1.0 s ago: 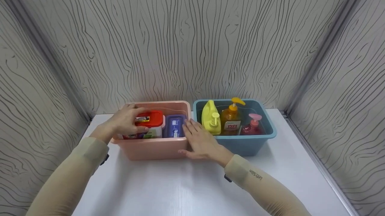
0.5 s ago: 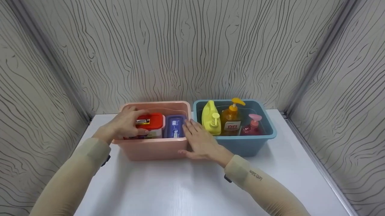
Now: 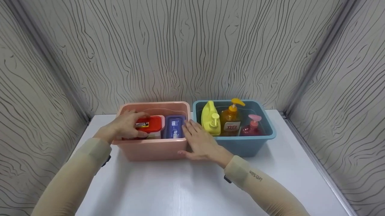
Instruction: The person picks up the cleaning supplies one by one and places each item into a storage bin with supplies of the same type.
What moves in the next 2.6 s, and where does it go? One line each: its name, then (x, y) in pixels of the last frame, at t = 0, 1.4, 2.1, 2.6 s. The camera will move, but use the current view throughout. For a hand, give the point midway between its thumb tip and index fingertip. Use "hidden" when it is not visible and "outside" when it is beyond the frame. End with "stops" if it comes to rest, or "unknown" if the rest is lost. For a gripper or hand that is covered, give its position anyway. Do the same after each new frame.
red-lidded wipes pack: (146, 127) (144, 135) stops

